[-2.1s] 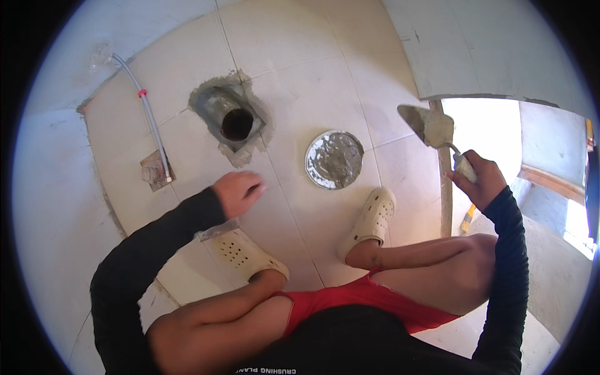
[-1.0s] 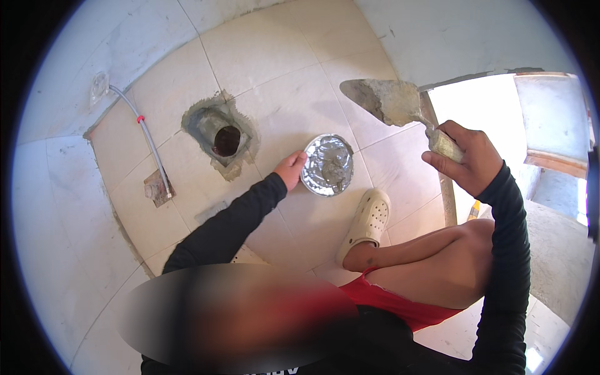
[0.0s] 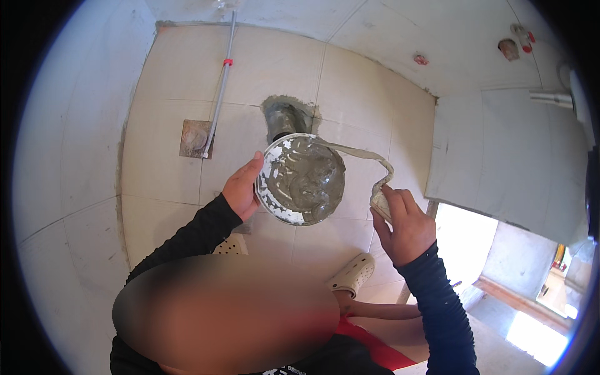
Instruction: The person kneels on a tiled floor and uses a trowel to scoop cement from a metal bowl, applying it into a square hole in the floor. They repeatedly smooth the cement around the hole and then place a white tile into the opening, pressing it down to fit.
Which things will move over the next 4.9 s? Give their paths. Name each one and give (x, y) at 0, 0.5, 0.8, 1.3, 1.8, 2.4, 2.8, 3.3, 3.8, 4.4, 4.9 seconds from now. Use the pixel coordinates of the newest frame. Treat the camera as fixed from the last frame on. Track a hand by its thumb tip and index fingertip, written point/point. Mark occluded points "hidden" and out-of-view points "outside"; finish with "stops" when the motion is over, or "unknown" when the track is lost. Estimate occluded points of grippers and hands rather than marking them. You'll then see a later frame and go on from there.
round white dish of cement: (299, 179) (284, 139) (287, 137) (287, 130) (291, 136) (296, 133) (292, 132) stops
pointed masonry trowel: (366, 157) (366, 158) (357, 157) (370, 141) (363, 134) (372, 158) (405, 168) (406, 138) (369, 121) (381, 194) (381, 167)
left hand: (256, 154)/(280, 159) (231, 140)/(260, 131) (235, 139)/(262, 128) (232, 127)/(262, 119) (234, 126)/(265, 120) (236, 120)/(269, 118) (230, 126)/(262, 118) (233, 121)/(259, 114) (237, 120)/(266, 115) stops
right hand: (378, 212)/(386, 189) (357, 215)/(375, 196) (344, 212)/(362, 196) (361, 203)/(381, 183) (359, 198)/(376, 175) (367, 199)/(383, 185) (402, 203)/(417, 192) (412, 198)/(429, 179) (381, 187)/(398, 164) (420, 194)/(427, 173) (415, 179)/(416, 174)

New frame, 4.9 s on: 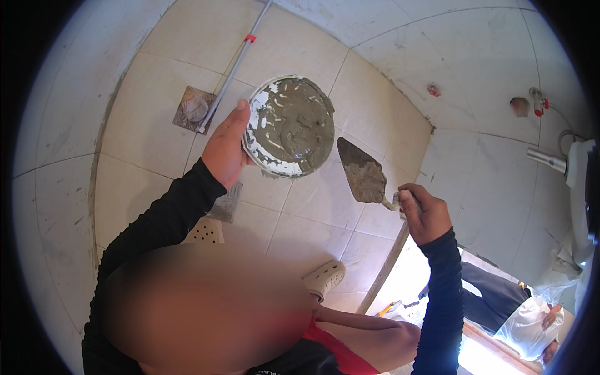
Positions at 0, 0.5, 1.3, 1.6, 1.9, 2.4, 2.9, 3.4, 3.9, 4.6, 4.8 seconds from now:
round white dish of cement: (288, 126) (289, 126) (288, 125) (289, 126) (241, 90) (238, 87) (236, 89) (238, 90) (239, 90) (243, 93) (245, 101)
pointed masonry trowel: (368, 180) (364, 175) (345, 179) (359, 184) (353, 184) (315, 174) (305, 165) (295, 174) (293, 183) (303, 181) (322, 186)
left hand: (242, 99)/(268, 107) (244, 101)/(268, 109) (251, 103)/(272, 107) (242, 103)/(267, 109) (189, 83)/(215, 81) (186, 80)/(214, 76) (186, 81)/(213, 79) (187, 82)/(213, 79) (189, 80)/(214, 78) (192, 81)/(218, 81) (197, 84)/(220, 86)
right hand: (401, 195)/(402, 192) (393, 191)/(390, 192) (362, 197)/(341, 207) (368, 200)/(340, 204) (374, 195)/(361, 204) (341, 174)/(342, 174) (328, 155)/(334, 152) (313, 173)/(321, 164) (311, 200)/(311, 183) (319, 190)/(321, 176) (355, 191)/(357, 171)

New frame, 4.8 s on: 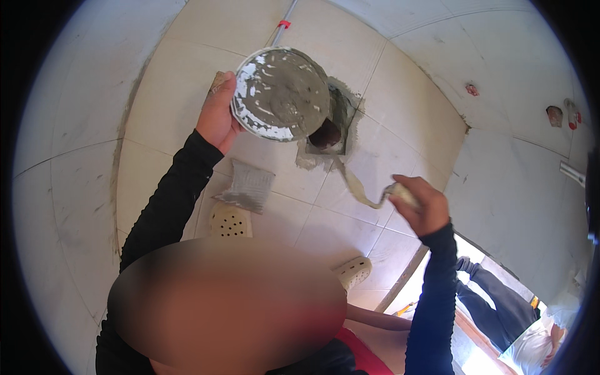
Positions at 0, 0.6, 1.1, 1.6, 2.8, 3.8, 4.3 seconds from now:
round white dish of cement: (280, 94) (301, 141) (305, 160) (312, 146) (307, 114) (279, 96) (280, 96)
pointed masonry trowel: (360, 190) (375, 174) (369, 184) (370, 181) (374, 171) (363, 160) (345, 173)
left hand: (226, 74)/(252, 76) (276, 92)/(292, 110) (290, 107)/(302, 127) (296, 103)/(303, 118) (273, 87)/(290, 96) (242, 71)/(260, 78) (243, 72)/(261, 79)
right hand: (393, 199)/(396, 178) (411, 182)/(407, 171) (400, 179)/(392, 172) (403, 184)/(399, 173) (393, 182)/(370, 199) (387, 155)/(391, 146) (363, 189)/(367, 174)

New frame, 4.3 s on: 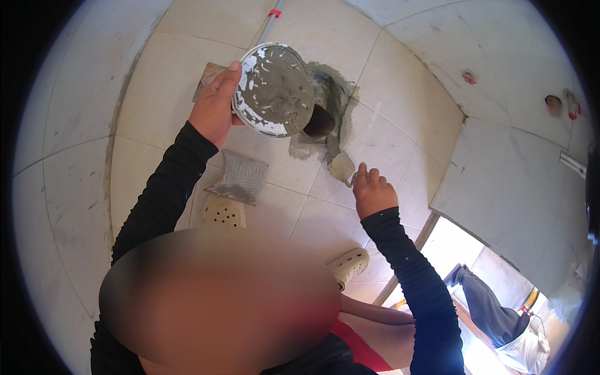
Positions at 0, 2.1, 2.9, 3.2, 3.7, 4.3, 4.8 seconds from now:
round white dish of cement: (273, 89) (275, 90) (289, 115) (290, 108) (284, 101) (261, 76) (252, 79)
pointed masonry trowel: (341, 166) (346, 168) (356, 187) (346, 178) (353, 163) (355, 149) (353, 147)
left hand: (235, 66)/(253, 73) (234, 64)/(254, 71) (258, 70)/(276, 88) (263, 67)/(278, 81) (256, 72)/(273, 83) (219, 50)/(240, 59) (215, 57)/(235, 65)
right hand: (360, 182)/(363, 167) (366, 175)/(372, 161) (393, 186)/(391, 172) (384, 181)/(381, 176) (380, 178)/(358, 193) (384, 146)/(380, 146) (376, 135)/(374, 131)

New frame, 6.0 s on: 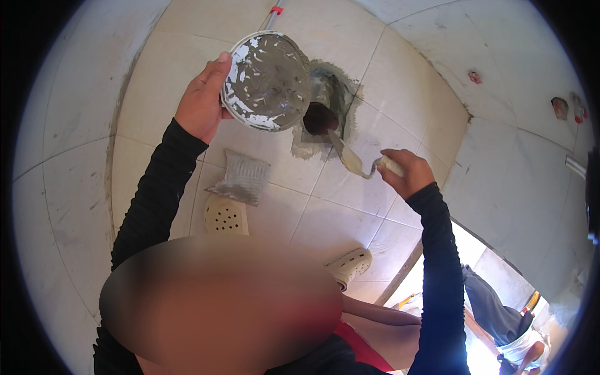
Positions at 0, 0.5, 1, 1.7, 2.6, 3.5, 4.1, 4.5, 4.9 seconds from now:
round white dish of cement: (265, 81) (263, 78) (267, 82) (267, 81) (220, 47) (230, 54) stops
pointed masonry trowel: (354, 161) (334, 165) (347, 162) (309, 151) (317, 139) (301, 148) (307, 145) (311, 137) (307, 133)
left hand: (223, 56)/(244, 63) (219, 56)/(240, 60) (220, 56)/(245, 63) (235, 59)/(253, 70) (175, 42)/(195, 39) (182, 45)/(205, 43) stops
right hand: (381, 171)/(384, 155) (352, 182)/(355, 166) (390, 180)/(392, 163) (354, 158)/(349, 151) (346, 161)/(337, 161) (319, 158)/(331, 149) (333, 162)/(337, 158) (342, 143)/(339, 148) (334, 136)/(338, 137)

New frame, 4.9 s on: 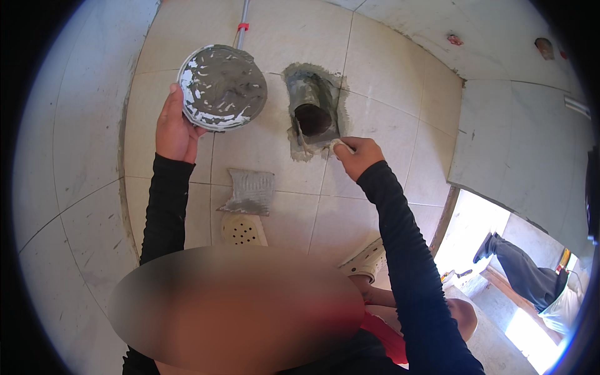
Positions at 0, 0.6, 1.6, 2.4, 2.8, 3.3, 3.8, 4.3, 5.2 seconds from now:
round white dish of cement: (222, 87) (223, 87) (266, 130) (269, 118) (275, 108) (257, 101) (213, 84) stops
pointed masonry trowel: (309, 145) (313, 170) (358, 167) (354, 161) (342, 161) (346, 145) (330, 135) (314, 130) (282, 141)
left hand: (173, 88)/(196, 81) (173, 89)/(196, 82) (229, 94)/(246, 104) (226, 93)/(247, 98) (237, 90)/(255, 96) (212, 91)/(232, 91) (165, 87)/(187, 81) stops
right hand: (335, 144)/(339, 143) (342, 170)/(346, 156) (396, 156)/(395, 143) (394, 152)/(389, 146) (380, 157)/(369, 157) (367, 165)/(351, 172) (359, 149)/(352, 155) (346, 137)/(344, 143) (277, 174)/(294, 160)

